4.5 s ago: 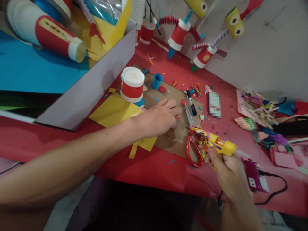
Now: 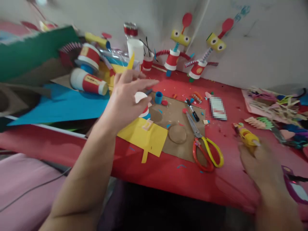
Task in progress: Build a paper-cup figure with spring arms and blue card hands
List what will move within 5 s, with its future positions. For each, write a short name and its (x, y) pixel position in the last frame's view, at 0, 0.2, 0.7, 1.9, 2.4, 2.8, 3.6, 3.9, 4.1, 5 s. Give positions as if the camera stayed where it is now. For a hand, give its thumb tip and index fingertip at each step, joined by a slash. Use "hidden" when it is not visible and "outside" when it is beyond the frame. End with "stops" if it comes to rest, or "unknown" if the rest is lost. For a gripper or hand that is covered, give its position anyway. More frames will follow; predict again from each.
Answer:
yellow hot glue gun: (249, 137) (238, 136) (230, 143) stops
short red and white paper cup: (142, 105) (141, 104) (183, 114) (188, 129) (185, 129) (174, 134) (181, 131) (181, 128) (181, 124) (203, 116)
round card disc, brown and white: (178, 133) (178, 133) (178, 133) hidden hidden (173, 139) (174, 137) (174, 132) (175, 128) (203, 112)
left hand: (150, 97)/(161, 83) (144, 111)/(147, 94) (182, 117)/(192, 102) (184, 133)/(199, 126) (174, 98)/(176, 98) (161, 90)/(164, 95) (157, 97)/(162, 97) (158, 130)/(161, 126) (152, 118)/(155, 119) (157, 106)/(163, 106)
right hand: (240, 142)/(242, 140) (231, 141)/(238, 133) (238, 123)/(241, 114) (220, 125)/(214, 122) (204, 120)/(200, 114) (173, 120)/(169, 113) (191, 119)/(186, 103) (183, 131)/(179, 116) (184, 126)/(183, 109) (217, 110)/(207, 110)

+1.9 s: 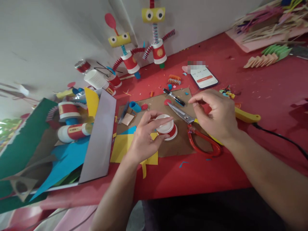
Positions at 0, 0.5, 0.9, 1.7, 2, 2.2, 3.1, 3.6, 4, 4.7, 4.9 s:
short red and white paper cup: (167, 127) (161, 131) (161, 136) (153, 138) (155, 133) (154, 128) (173, 107) (160, 128) (162, 125) (164, 123) (164, 123)
round card disc, brown and white: hidden hidden (161, 143) (151, 147) (152, 140) (151, 135) (171, 102) (160, 134) (162, 132) (167, 129) (167, 129)
left hand: (166, 132)/(174, 119) (128, 111)/(134, 106) (117, 109)/(124, 111) (125, 113)/(129, 111) (149, 139)/(149, 133) (139, 131)/(142, 129) (132, 120)/(138, 117) (100, 122)/(103, 113) (117, 118)/(119, 112) (127, 119)/(124, 108) (133, 117)/(126, 103)
right hand: (198, 103)/(189, 104) (171, 112)/(165, 108) (150, 126)/(147, 119) (150, 123)/(142, 108) (163, 132)/(149, 121) (162, 126)/(148, 112) (182, 91)/(174, 97) (162, 129)/(154, 111) (162, 130)/(155, 113) (162, 136)/(163, 97) (167, 113)/(170, 92)

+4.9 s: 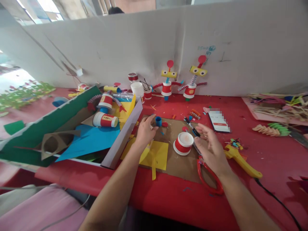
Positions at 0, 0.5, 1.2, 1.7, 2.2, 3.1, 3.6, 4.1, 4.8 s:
yellow hot glue gun: (239, 158) (239, 158) (239, 158) (239, 158) (239, 158) (239, 158) (236, 157) (248, 151) (240, 153)
short blue paper tube: (158, 121) (160, 121) (170, 126) (186, 133) (186, 133) (188, 134) (188, 132) (164, 129) (161, 130)
left hand: (156, 127)/(156, 114) (161, 125)/(163, 116) (171, 125)/(170, 118) (189, 139)/(188, 125) (188, 139)/(189, 123) (188, 145)/(181, 114) (183, 135)/(183, 132) (165, 129)/(164, 130) (188, 151)/(187, 130)
right hand: (194, 138)/(198, 124) (211, 131)/(202, 129) (203, 133)/(195, 134) (205, 133)/(196, 133) (206, 133)/(197, 133) (221, 132)/(209, 132) (241, 162)/(242, 153) (245, 159)/(244, 154) (245, 160)/(244, 153)

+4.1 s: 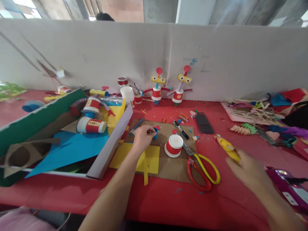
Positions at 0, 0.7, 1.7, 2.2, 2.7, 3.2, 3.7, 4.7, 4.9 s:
yellow hot glue gun: (229, 148) (223, 151) (224, 158) (224, 158) (224, 158) (224, 158) (224, 158) (220, 154) (220, 153)
short red and white paper cup: (174, 146) (175, 144) (181, 149) (183, 152) (181, 150) (173, 140) (168, 136) (176, 145) (175, 144)
round card disc, brown and white: (173, 151) hidden hidden hidden hidden hidden (174, 136) (178, 142) (177, 141)
left hand: (156, 133)/(155, 134) (179, 153)/(177, 133) (185, 154)/(184, 141) (184, 158)/(186, 146) (187, 156)/(183, 144) (178, 144)/(173, 133) (162, 127)/(169, 129) (183, 157)/(177, 136) (182, 157)/(176, 137)
right hand: (227, 156)/(226, 151) (227, 158)/(226, 151) (189, 144)/(184, 147) (194, 149)/(190, 152) (187, 146)/(184, 147) (188, 144)/(186, 147) (172, 154)/(186, 125) unknown

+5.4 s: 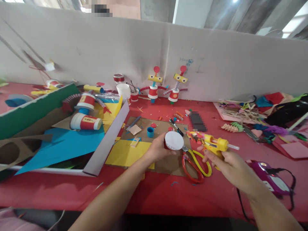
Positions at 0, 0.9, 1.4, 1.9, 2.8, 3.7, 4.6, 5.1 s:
yellow hot glue gun: (213, 144) (200, 144) (206, 144) (203, 144) (198, 140) (230, 146) (219, 149) (229, 150)
short blue paper tube: (151, 132) (151, 132) (151, 132) (151, 132) (151, 132) (151, 131) (178, 133) (176, 128)
left hand: (176, 154)/(173, 135) (178, 155)/(176, 137) (177, 155)/(175, 137) (178, 155)/(176, 137) (177, 154)/(176, 138) (155, 133)/(157, 125) (176, 134)/(186, 127) (174, 130)/(180, 120)
right hand: (207, 151)/(210, 162) (196, 149)/(207, 164) (202, 150)/(219, 167) (198, 150)/(213, 165) (195, 146)/(209, 160) (220, 148)/(219, 154) (215, 152)/(221, 150) (220, 152)/(219, 155)

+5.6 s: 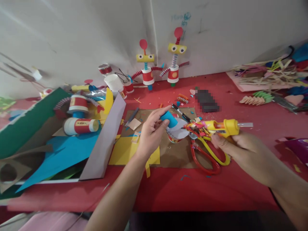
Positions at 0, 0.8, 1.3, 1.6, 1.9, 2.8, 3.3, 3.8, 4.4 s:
yellow hot glue gun: (218, 128) (218, 125) (217, 122) (208, 115) (205, 109) (207, 110) (201, 112) stops
short blue paper tube: (169, 119) (166, 119) (164, 119) (160, 116) (155, 116) stops
left hand: (169, 120)/(171, 107) (167, 119)/(169, 107) (165, 118)/(166, 107) (160, 116)/(160, 106) (156, 114)/(155, 105) (156, 115)/(156, 106) (157, 116)/(157, 107) (156, 116)/(155, 106) (156, 116)/(154, 107)
right hand: (211, 136)/(227, 152) (210, 132)/(239, 148) (208, 128)/(234, 146) (200, 123)/(218, 136) (201, 119)/(223, 132) (213, 127)/(208, 126) (197, 116)/(204, 126) (194, 114)/(206, 130) (197, 114)/(209, 128)

